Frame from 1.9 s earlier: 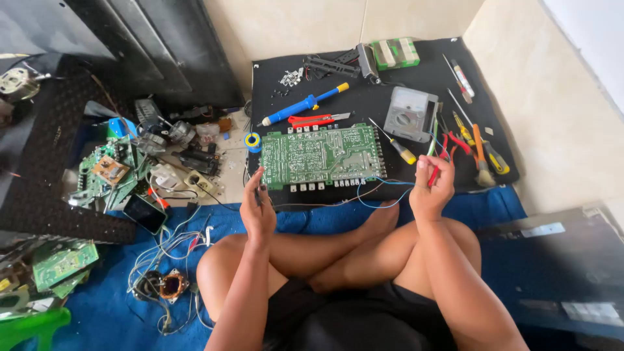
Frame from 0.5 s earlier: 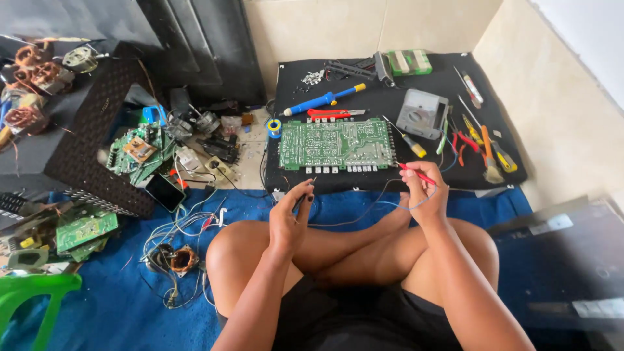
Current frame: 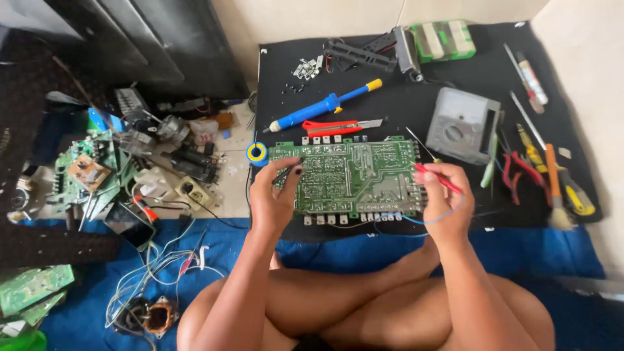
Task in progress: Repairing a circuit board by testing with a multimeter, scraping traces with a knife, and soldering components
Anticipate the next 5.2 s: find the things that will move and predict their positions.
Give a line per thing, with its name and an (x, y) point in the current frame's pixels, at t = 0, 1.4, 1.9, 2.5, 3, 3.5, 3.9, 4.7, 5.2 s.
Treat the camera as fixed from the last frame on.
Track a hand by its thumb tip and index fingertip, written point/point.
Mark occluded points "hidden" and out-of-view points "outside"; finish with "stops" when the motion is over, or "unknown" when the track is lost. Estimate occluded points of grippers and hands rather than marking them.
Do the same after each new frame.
red multimeter probe: (440, 179) (445, 169) (426, 176) (404, 184) (400, 185) (396, 190) (391, 201) (376, 210) (373, 211)
black multimeter probe: (287, 171) (286, 171) (302, 169) (308, 175) (311, 179) (313, 179) (323, 191) (327, 209) (328, 210)
left hand: (298, 170)/(298, 159) (297, 169)/(297, 160) (312, 170)/(310, 161) (318, 177)/(318, 167) (320, 175)/(320, 169) (324, 174)/(323, 168) (335, 189)/(335, 184) (335, 210)/(337, 208) (335, 211)/(337, 210)
right hand: (427, 174)/(427, 166) (440, 164)/(434, 160) (416, 174)/(419, 167) (400, 184)/(400, 176) (394, 183)/(392, 180) (390, 194)/(388, 183) (380, 196)/(379, 195) (365, 205)/(366, 211) (362, 207)/(362, 210)

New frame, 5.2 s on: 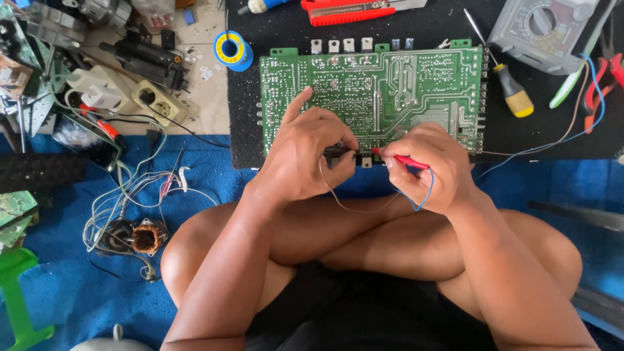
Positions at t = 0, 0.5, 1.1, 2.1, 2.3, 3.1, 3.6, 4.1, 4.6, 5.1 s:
red multimeter probe: (402, 159) (404, 160) (415, 156) (405, 164) (403, 163) (401, 163) (406, 163) stops
right hand: (387, 153)/(386, 156) (389, 156)/(388, 157) (400, 152)/(397, 154) (390, 156)/(389, 161) (390, 155)/(389, 160) (385, 159)/(385, 161) (390, 160)/(390, 163) stops

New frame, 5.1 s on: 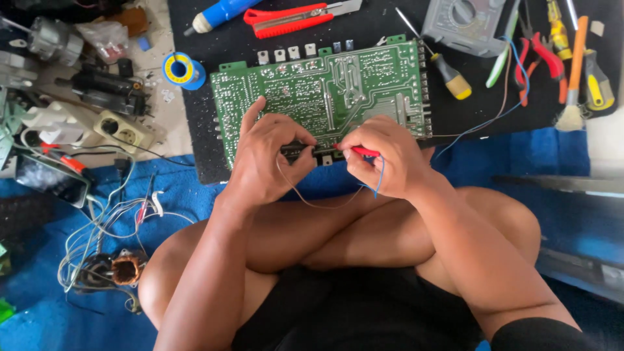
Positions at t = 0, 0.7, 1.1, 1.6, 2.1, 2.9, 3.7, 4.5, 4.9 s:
red multimeter probe: (359, 150) (359, 153) (348, 156) (346, 158) (344, 158) (344, 158) (347, 154) (341, 154) (343, 145)
black multimeter probe: (293, 148) (279, 147) (281, 149) (280, 149) (280, 149) (280, 148) (279, 146) (279, 146) (273, 137)
left hand: (308, 151)/(309, 146) (293, 152)/(293, 145) (291, 154)/(295, 148) (291, 153)/(294, 149) (291, 155)/(293, 150) (292, 154)/(294, 148) (291, 151)/(292, 145) (291, 150)/(293, 143) (287, 143)/(292, 135)
right hand: (345, 147)/(345, 151) (344, 150)/(340, 149) (334, 153)/(333, 155) (330, 158)/(332, 158) (331, 156)/(331, 157) (332, 156)/(331, 156) (335, 153)/(332, 152) (328, 152)/(328, 152) (331, 146)/(329, 143)

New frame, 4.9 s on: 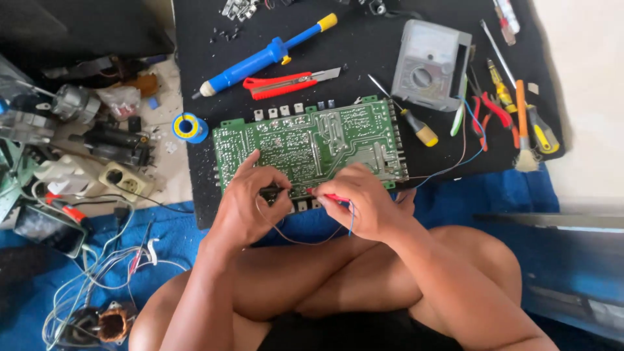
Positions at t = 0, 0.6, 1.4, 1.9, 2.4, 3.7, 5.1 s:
red multimeter probe: (331, 196) (332, 197) (322, 201) (320, 201) (321, 201) (318, 199) (417, 165)
black multimeter probe: (271, 190) (265, 190) (267, 190) (267, 190) (265, 189) (258, 187) (195, 186)
left hand: (283, 195)/(287, 188) (279, 192)/(276, 187) (276, 192)/(276, 189) (276, 192)/(277, 189) (276, 192)/(276, 187) (272, 190)/(271, 185) (206, 177)/(186, 157)
right hand: (320, 197)/(319, 195) (322, 197)/(318, 193) (312, 201)/(309, 198) (311, 200)/(308, 199) (310, 200)/(308, 198) (308, 199)/(304, 196) (407, 162)/(405, 150)

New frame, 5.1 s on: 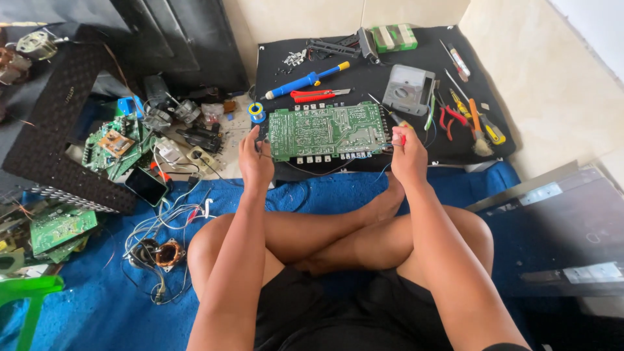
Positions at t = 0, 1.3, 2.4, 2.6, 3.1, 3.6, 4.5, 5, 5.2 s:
red multimeter probe: (402, 140) (406, 127) (410, 126) (406, 121) (414, 121) (417, 132) (407, 119) (422, 128) (418, 128)
black multimeter probe: (258, 147) (266, 137) (256, 142) stops
left hand: (266, 141)/(258, 128) (277, 134)/(268, 122) (267, 143)/(259, 130) stops
right hand: (395, 137)/(394, 131) (391, 130)/(398, 122) (400, 129)/(403, 124) (397, 121)/(398, 119) (404, 122)/(405, 119) (405, 127)/(407, 126) (399, 120)/(400, 118) (410, 127)/(412, 126) (407, 127)/(410, 126)

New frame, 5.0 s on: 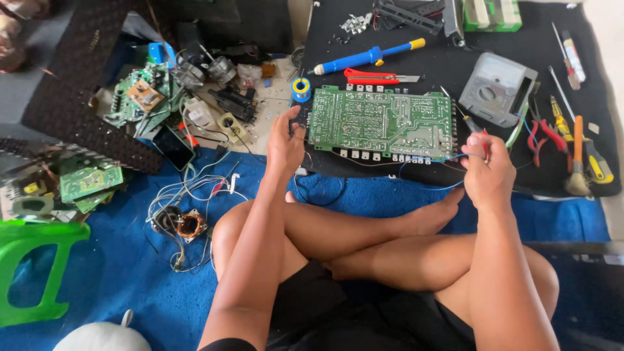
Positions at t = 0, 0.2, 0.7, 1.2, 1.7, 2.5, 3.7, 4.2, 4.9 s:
red multimeter probe: (486, 146) (481, 144) (467, 136) (466, 133) (477, 139) (467, 131) (479, 137) (472, 134) (475, 134)
black multimeter probe: (291, 128) (290, 128) (292, 123) (297, 123) (294, 126) (302, 126) (299, 127) (305, 125) (306, 125)
left hand: (297, 130)/(298, 110) (299, 130)/(298, 109) (299, 126)/(300, 105) (304, 126)/(305, 106) (303, 130)/(303, 109) (309, 128)/(313, 107) (305, 127)/(308, 108) (311, 128)/(315, 109) (310, 127)/(315, 108)
right hand: (472, 142)/(473, 140) (468, 142)/(470, 139) (455, 136)/(458, 132) (455, 133)/(458, 130) (464, 138)/(467, 134) (457, 130)/(458, 126) (463, 132)/(467, 132) stops

